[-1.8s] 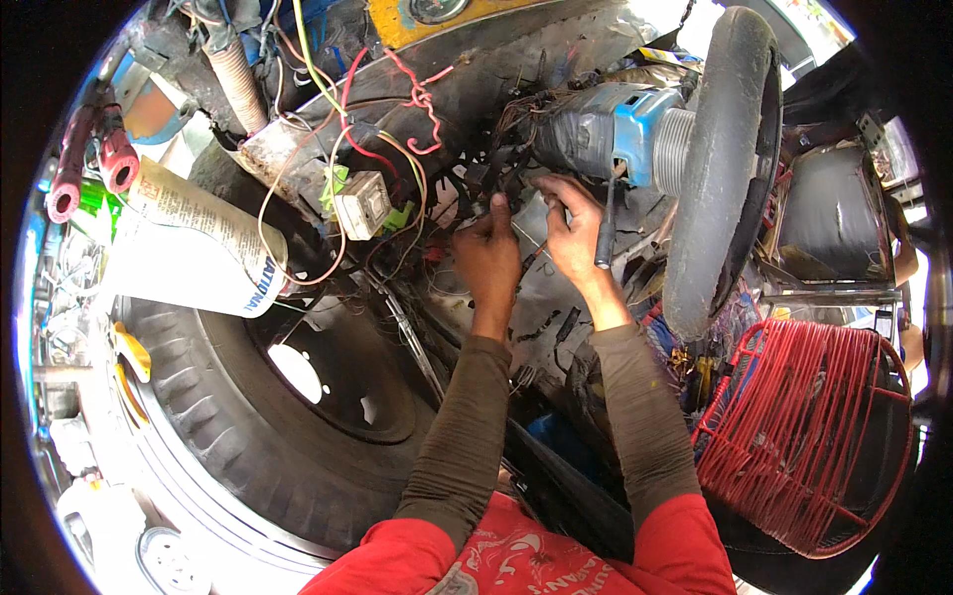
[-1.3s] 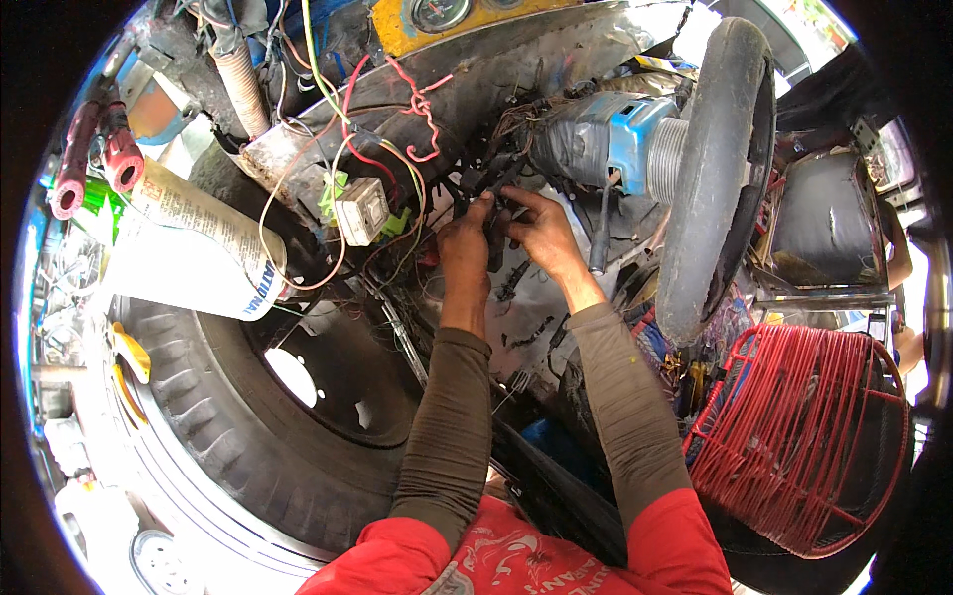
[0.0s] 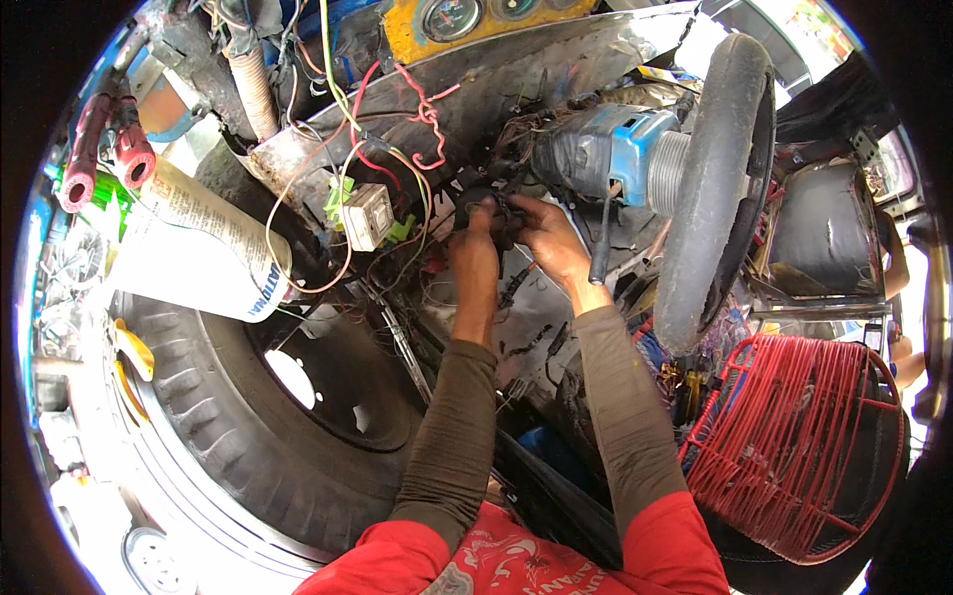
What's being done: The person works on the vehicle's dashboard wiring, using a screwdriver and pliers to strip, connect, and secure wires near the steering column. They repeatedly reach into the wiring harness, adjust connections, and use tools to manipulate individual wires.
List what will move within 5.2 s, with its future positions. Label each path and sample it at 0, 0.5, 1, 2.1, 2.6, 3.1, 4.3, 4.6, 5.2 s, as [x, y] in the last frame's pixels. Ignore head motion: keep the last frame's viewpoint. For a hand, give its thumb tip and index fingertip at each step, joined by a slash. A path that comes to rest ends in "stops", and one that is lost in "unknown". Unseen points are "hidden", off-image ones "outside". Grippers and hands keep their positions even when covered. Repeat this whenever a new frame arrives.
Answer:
black electrical tape roll with green core: [476, 204] [537, 230] [486, 197] [466, 390] [279, 437] [140, 457] stops
black taped wiring harness: [505, 201] [501, 204] [499, 190] hidden [497, 203] [510, 207] [484, 228] [510, 230] [502, 204]
left hand: [480, 200]/[498, 220] [506, 224]/[507, 231] [494, 210]/[502, 247] [538, 227]/[528, 220] [520, 251]/[515, 228] [507, 237]/[511, 230] [464, 226]/[469, 226] [494, 241]/[492, 237] [525, 321]/[525, 322]
right hand: [512, 235]/[502, 201] [534, 232]/[533, 204] [536, 222]/[522, 194] [436, 394]/[435, 358] [164, 514]/[138, 475] [555, 343]/[562, 324] [483, 272]/[505, 241] [651, 356]/[652, 349] [707, 382]/[709, 376]

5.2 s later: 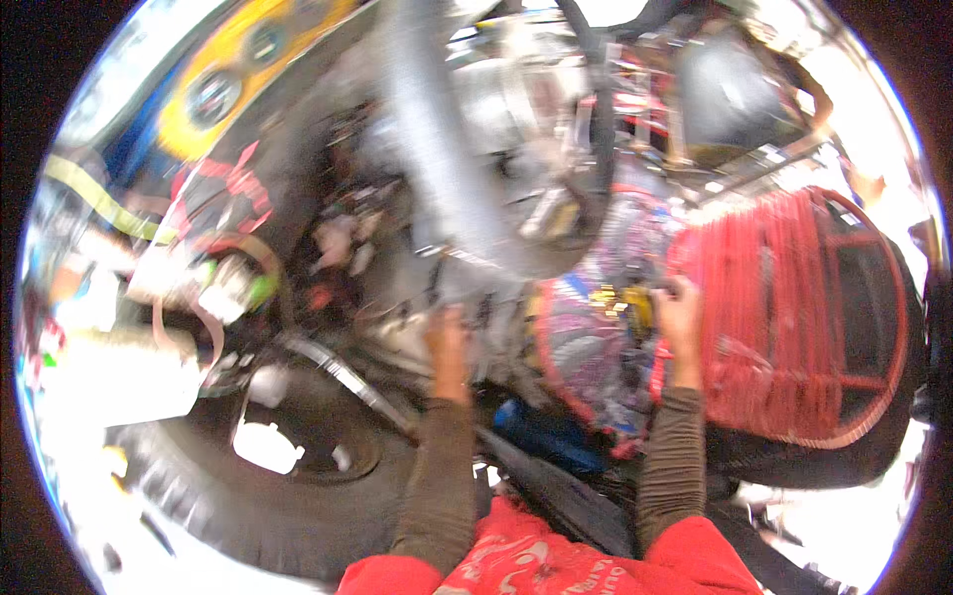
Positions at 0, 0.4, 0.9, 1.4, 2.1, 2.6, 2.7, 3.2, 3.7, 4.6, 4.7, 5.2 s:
curly white wire with connector: [354, 307] [354, 307] [349, 296] [459, 338] [403, 324] [417, 304] [415, 299] [368, 294] [381, 307] [372, 280] [373, 262] [377, 284]
black taped wiring harness: [366, 214] [353, 200] [353, 200] [353, 200] [353, 200] [349, 205] [338, 201] [346, 206] [333, 203] [348, 217] [349, 215] [364, 221]
left hand: [452, 306]/[454, 307] [450, 360]/[452, 359] [385, 312]/[390, 311] [462, 344]/[486, 348] [515, 418]/[502, 417] [363, 212]/[334, 190] [353, 212]/[335, 193] [334, 181]/[344, 185] [318, 190]/[319, 194] [341, 205]/[345, 221] [343, 207]/[349, 217] [368, 220]/[367, 217]
right hand: [654, 290]/[656, 283] [532, 358]/[531, 345] [529, 361]/[530, 348] [527, 358]/[531, 344] [417, 291]/[412, 288] [422, 322]/[411, 316] [415, 320]/[403, 309] [341, 251]/[355, 233] [374, 246]/[372, 247] [369, 264]/[370, 250] [369, 270]/[368, 254] [412, 245]/[427, 220]

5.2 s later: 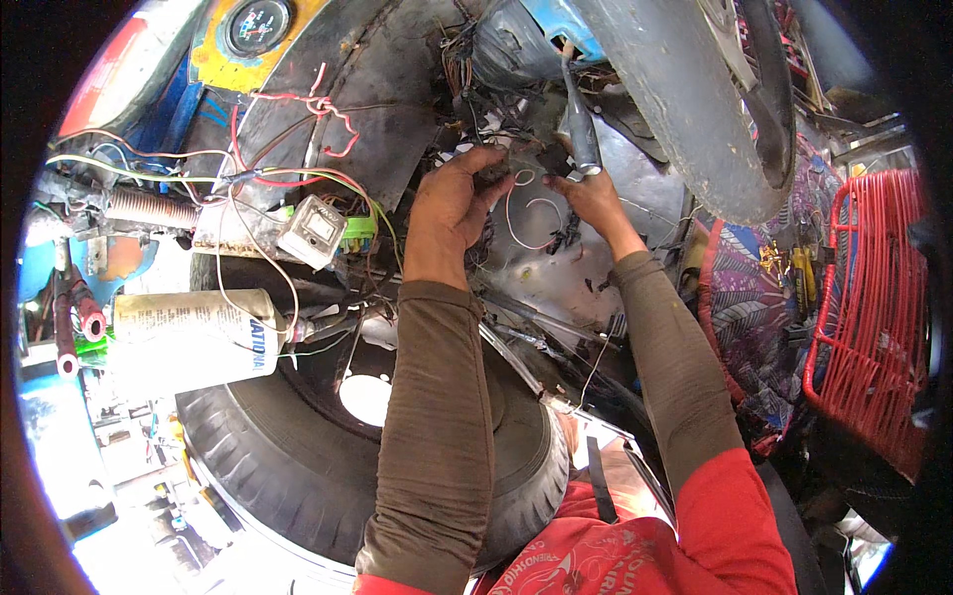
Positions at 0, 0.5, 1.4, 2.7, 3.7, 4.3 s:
black taped wiring harness: [488, 146] [472, 135] [475, 147] [474, 153] [475, 161] [469, 139]
left hand: [494, 146]/[492, 143] [463, 133]/[471, 138] [465, 157]/[466, 148] [461, 147]/[462, 141] [458, 160]/[466, 159] [480, 147]/[483, 148]
right hand: [548, 178]/[563, 151] [511, 192]/[516, 152] [507, 178]/[505, 145] [502, 182]/[500, 145] [527, 198]/[540, 150] [564, 255]/[580, 209]

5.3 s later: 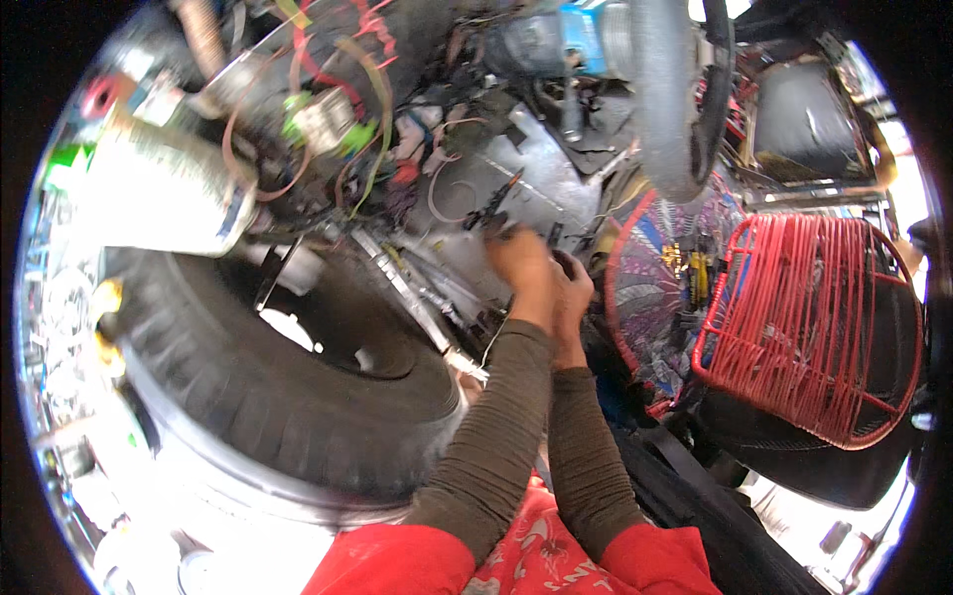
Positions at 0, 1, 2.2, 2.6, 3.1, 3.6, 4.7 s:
blue wire with brass terminal: hidden hidden hidden hidden hidden [728, 205] [622, 577]
left hand: [513, 221]/[501, 209] outside [231, 505]/[199, 492] [233, 512]/[220, 503] [236, 516]/[220, 510] [235, 513]/[215, 510] [491, 576]/[495, 563]
right hand: [549, 258]/[553, 249] [502, 401]/[493, 386] [424, 438]/[425, 405] [662, 278]/[659, 275] [809, 198]/[804, 194] [721, 205]/[723, 209] [700, 566]/[691, 566]

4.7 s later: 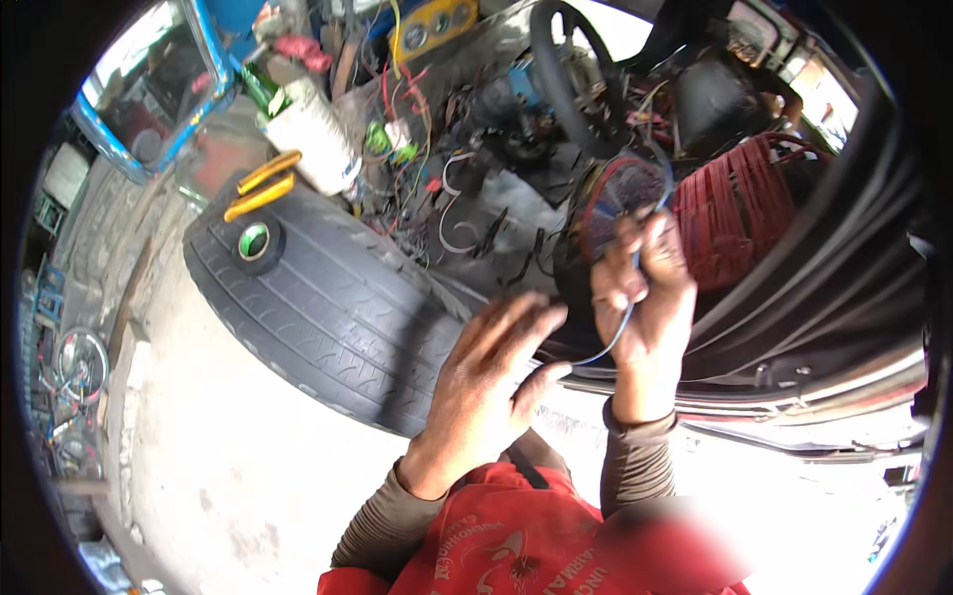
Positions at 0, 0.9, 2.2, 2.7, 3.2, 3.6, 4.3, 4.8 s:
yellow-handled crimping pliers: [256, 186] [256, 186] [256, 186] [256, 186] [256, 186] [256, 186] [256, 186] [251, 205]
blue wire with brass terminal: [634, 275] [612, 309] [449, 369] [504, 441] [512, 417] [519, 347] [520, 291] [362, 354]
left hand: [549, 365]/[546, 328] [448, 417]/[441, 381] [488, 463]/[483, 458] [490, 440]/[479, 413] [492, 424]/[485, 381] [500, 350]/[493, 334] [526, 302]/[520, 283] [355, 365]/[363, 339]
right hand: [667, 225]/[653, 216] [630, 278]/[619, 273] [520, 491]/[525, 465] [523, 453]/[528, 429] [527, 422]/[527, 398] [570, 298]/[563, 284] [528, 190]/[528, 185] [251, 218]/[256, 191]

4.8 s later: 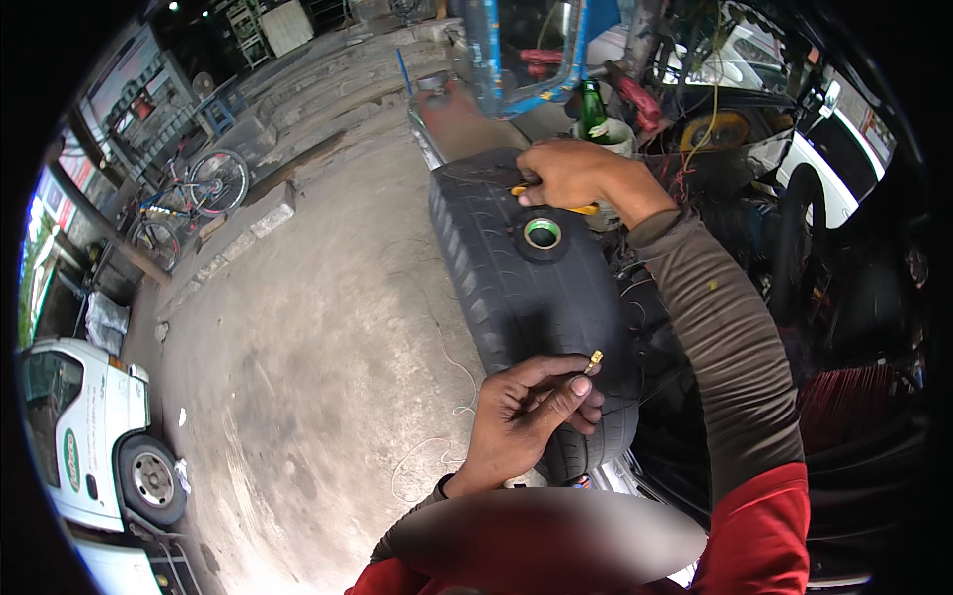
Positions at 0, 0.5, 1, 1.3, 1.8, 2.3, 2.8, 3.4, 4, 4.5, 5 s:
yellow-handled crimping pliers: [529, 190] [648, 273] [643, 392] [628, 391] [618, 404] [612, 395] [618, 387] [614, 400] [592, 297] [542, 186] [610, 200]
blue wire with brass terminal: [590, 379] [526, 403] [574, 361] [587, 371] [587, 402] [588, 400] [597, 401] [600, 410] [521, 402] [532, 422] [722, 376]
left hand: [585, 385]/[593, 368] [498, 351]/[510, 343] [561, 369]/[560, 354] [570, 394]/[567, 369] [566, 392]/[565, 377] [567, 382]/[564, 375] [567, 378]/[564, 354] [570, 381]/[567, 366] [462, 362]/[466, 352] [497, 371]/[504, 361] [710, 370]/[714, 376]
right hand: [526, 202]/[538, 182] [645, 305]/[659, 291] [678, 450]/[682, 407] [670, 446]/[669, 403] [649, 462]/[650, 425] [644, 454]/[642, 412] [652, 449]/[653, 405] [641, 458]/[638, 408] [634, 360]/[626, 313] [589, 208]/[567, 172] [727, 386]/[724, 356]

